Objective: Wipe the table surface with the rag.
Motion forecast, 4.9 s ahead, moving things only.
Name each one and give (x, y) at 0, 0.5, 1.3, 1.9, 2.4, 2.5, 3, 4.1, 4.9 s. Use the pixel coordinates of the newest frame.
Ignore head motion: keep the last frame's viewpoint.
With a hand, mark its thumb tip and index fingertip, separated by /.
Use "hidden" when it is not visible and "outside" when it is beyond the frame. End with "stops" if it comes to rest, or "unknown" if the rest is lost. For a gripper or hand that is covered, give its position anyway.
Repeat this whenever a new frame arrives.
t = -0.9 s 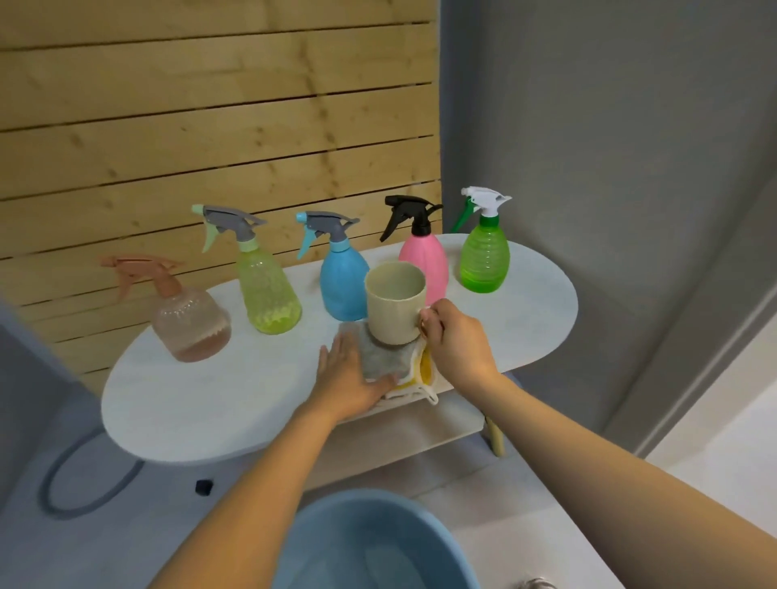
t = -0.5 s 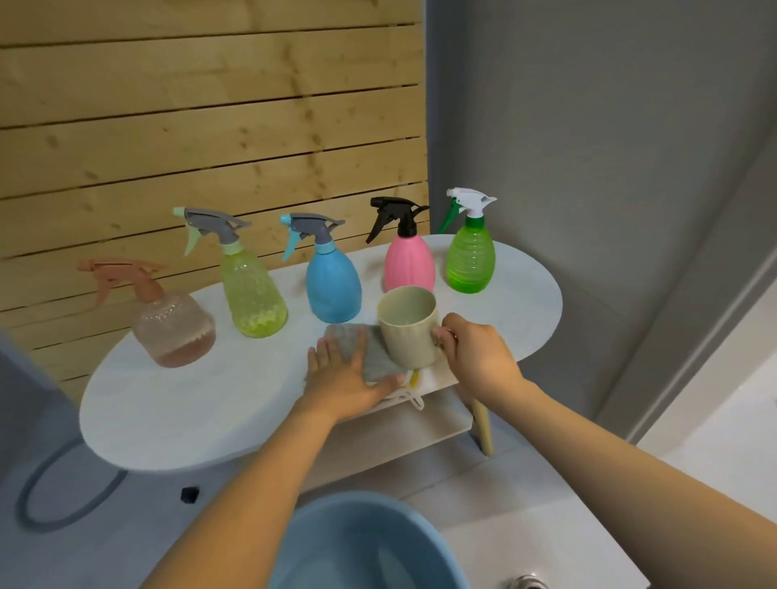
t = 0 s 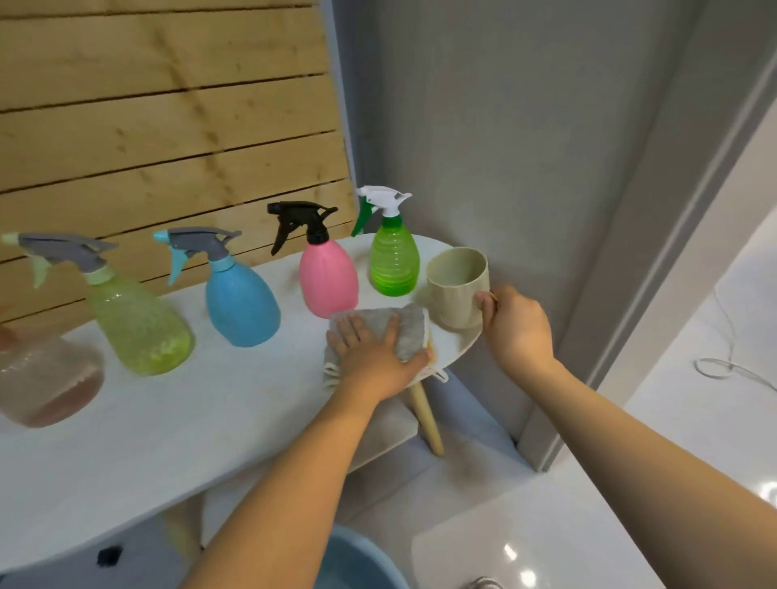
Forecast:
gray and yellow rag: (381, 340) (399, 339) (117, 440) (45, 485) (198, 426) (233, 407) (295, 374) (106, 452) (37, 570)
beige mug with ring handle: (458, 289) (468, 289) (224, 359) (207, 368) (323, 336) (350, 327) (377, 329) stops
left hand: (425, 349)/(393, 308) (434, 345)/(426, 309) (163, 438)/(149, 399) (101, 473)/(85, 433) (251, 420)/(231, 382) (283, 404)/(262, 368) (343, 367)/(321, 333) (159, 441)/(135, 407) (11, 588)/(35, 550)
right hand: (487, 289)/(497, 304) (496, 289)/(503, 308) (247, 357)/(268, 372) (227, 363)/(250, 373) (349, 329)/(366, 344) (381, 319)/(392, 333) (421, 305)/(420, 308) (239, 394)/(237, 373) (150, 503)/(164, 495)

